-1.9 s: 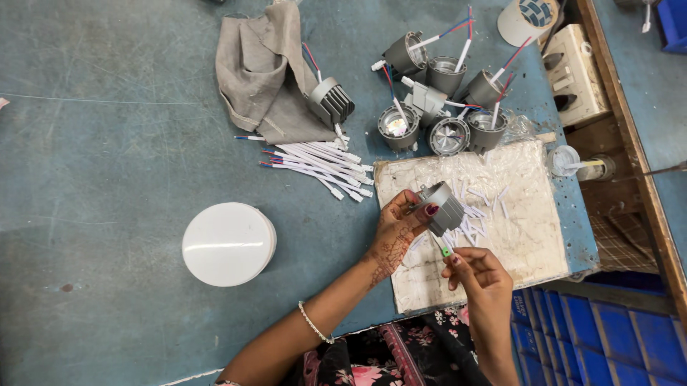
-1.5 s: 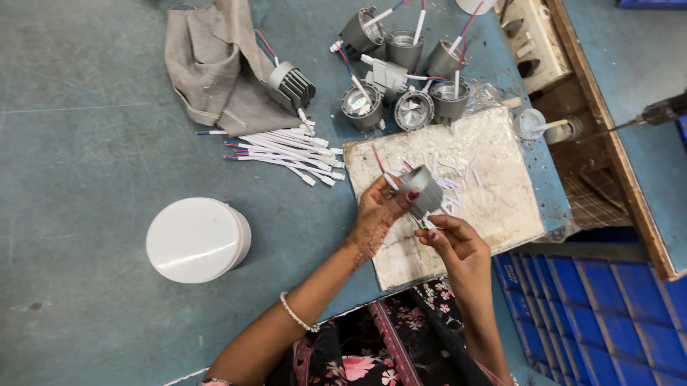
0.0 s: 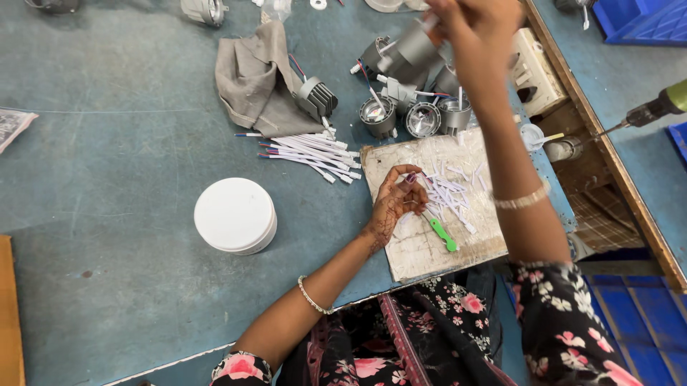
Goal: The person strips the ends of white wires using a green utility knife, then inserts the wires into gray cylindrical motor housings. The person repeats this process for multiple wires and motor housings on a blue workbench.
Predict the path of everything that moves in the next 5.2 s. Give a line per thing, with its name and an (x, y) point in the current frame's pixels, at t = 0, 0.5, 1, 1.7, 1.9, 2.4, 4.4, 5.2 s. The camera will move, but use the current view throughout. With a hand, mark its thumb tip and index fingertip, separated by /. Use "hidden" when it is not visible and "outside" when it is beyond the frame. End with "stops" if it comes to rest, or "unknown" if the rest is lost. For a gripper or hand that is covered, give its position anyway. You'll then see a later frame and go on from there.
gray cylindrical housing with wire: (409, 54) (354, 78) (364, 79) stops
left hand: (411, 179)/(419, 171) (412, 181)/(421, 178) (412, 186)/(421, 190) stops
right hand: (439, 2)/(433, 7) (345, 48)/(348, 53) unknown

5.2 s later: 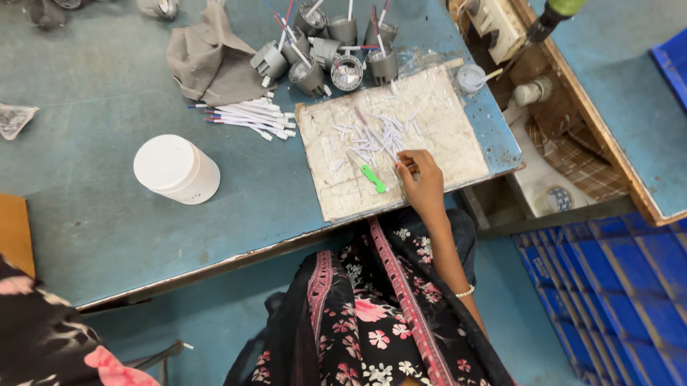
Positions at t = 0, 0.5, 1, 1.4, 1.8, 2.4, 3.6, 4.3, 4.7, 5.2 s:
white connector wire with long red and blue ends: (379, 139) (379, 139) (379, 139) (379, 139) (379, 139) (369, 138) (328, 110) (339, 118) (381, 120) (396, 122)
white connector wire with short colored tips: hidden hidden hidden hidden hidden (232, 111) (353, 116) (369, 125) (267, 90) (262, 117)
right hand: (399, 165)/(401, 155) (405, 160)/(408, 154) (408, 158)/(409, 155) (405, 159)/(406, 156) (405, 159)/(406, 156) (396, 166)/(400, 160) (399, 172)/(397, 164) (410, 180)/(411, 171) (448, 166)/(450, 161) (463, 166)/(465, 163)

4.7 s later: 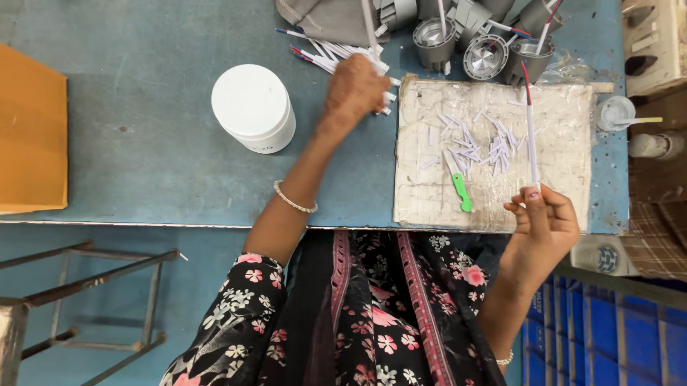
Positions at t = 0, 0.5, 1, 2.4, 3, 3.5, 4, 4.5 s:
white connector wire with long red and blue ends: (531, 139) (537, 140) (535, 142) (490, 154) (474, 150) (475, 147) (474, 148) (478, 154)
white connector wire with short colored tips: (371, 32) (347, 60) stops
white connector wire with short colored tips: hidden hidden (388, 43) (514, 159) (465, 149) (468, 147) (473, 147) (480, 155)
left hand: (389, 81)/(382, 91) (380, 103)/(381, 93) (411, 44)/(400, 32) (456, 219)/(466, 199) (457, 199)/(460, 189) (459, 201)/(465, 190) (460, 201)/(464, 191) (464, 203)/(470, 189)
right hand: (533, 192)/(536, 187) (546, 198)/(549, 194) (546, 195)/(548, 189) (477, 218)/(477, 211) (476, 218)/(466, 208) (474, 219)/(467, 210) (468, 222)/(462, 211) (465, 224)/(461, 214)

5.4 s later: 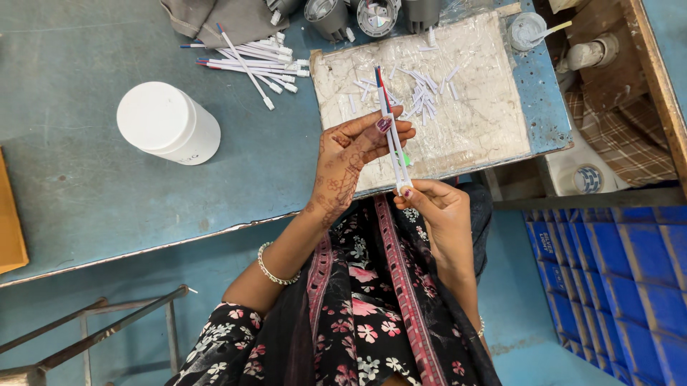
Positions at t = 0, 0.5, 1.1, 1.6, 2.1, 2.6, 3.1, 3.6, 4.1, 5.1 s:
green utility knife: (404, 158) (404, 158) (404, 158) (404, 158) (404, 158) (388, 136) (452, 164) (395, 196) (394, 197) (401, 201)
white connector wire with long red and blue ends: (394, 134) (393, 136) (390, 137) (389, 138) (441, 96) (438, 104) stops
white connector wire with short colored tips: (389, 134) (387, 136) (382, 139) (382, 141) (334, 125) (380, 165) (384, 178) (389, 195) (391, 198) (389, 216)
left hand: (379, 125)/(398, 112) (378, 128)/(396, 116) (373, 127)/(392, 120) (358, 125)/(387, 122) (328, 105)/(346, 105) (378, 166)/(392, 165) (379, 181)/(384, 174) (394, 195)/(379, 159) (395, 206)/(380, 160) (404, 219)/(393, 186)
right hand: (408, 190)/(402, 185) (406, 193)/(400, 186) (403, 192)/(397, 187) (402, 190)/(396, 185) (440, 153)/(443, 149) (388, 145)/(400, 140) (470, 170)/(480, 167) (420, 206)/(435, 198) (419, 209)/(433, 203) (421, 215)/(434, 211)

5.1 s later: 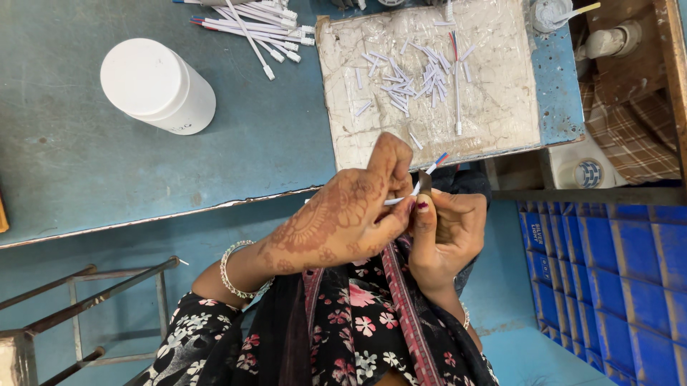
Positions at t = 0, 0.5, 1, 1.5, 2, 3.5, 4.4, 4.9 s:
green utility knife: (424, 191) (424, 185) (448, 188) (426, 187) (428, 189) (429, 188) (431, 184) (429, 177)
white connector wire with short colored tips: (394, 200) (395, 189) (389, 177) (390, 184) (392, 187) (396, 193) (400, 181) (403, 183)
left hand: (409, 205)/(401, 169) (399, 229)/(428, 201) (394, 179)/(398, 170) (399, 188)/(401, 183) (408, 190)/(403, 186) (406, 206)/(406, 195) (412, 193)/(413, 180) (410, 196)/(409, 186)
right hand: (425, 201)/(438, 198) (426, 208)/(436, 207) (445, 200)/(459, 195) (425, 197)/(439, 193) (426, 199)/(441, 197) (429, 199)/(440, 200) (424, 193)/(436, 191) (423, 189)/(432, 189)

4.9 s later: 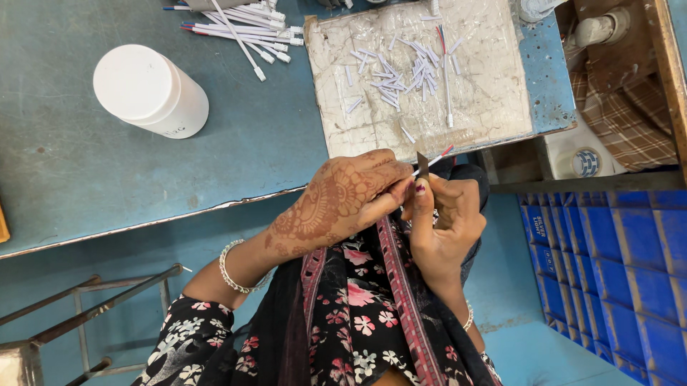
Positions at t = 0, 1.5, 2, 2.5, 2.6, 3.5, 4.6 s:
green utility knife: (423, 174) (426, 182) (430, 115) (412, 104) stops
white connector wire with short colored tips: (399, 182) (403, 191) (354, 114) (385, 146) (391, 151) (408, 178) (402, 168)
left hand: (406, 195)/(406, 184) (408, 194)/(412, 193) (355, 119)/(365, 127) (378, 148)/(383, 152) (382, 155)/(389, 153) (402, 179)/(392, 166) (391, 169)/(405, 164)
right hand: (420, 187)/(429, 188) (427, 191)/(432, 191) (421, 106)/(425, 104) (394, 146)/(403, 125) (391, 149)/(407, 120) (408, 174)/(411, 162) (397, 168)/(417, 143)

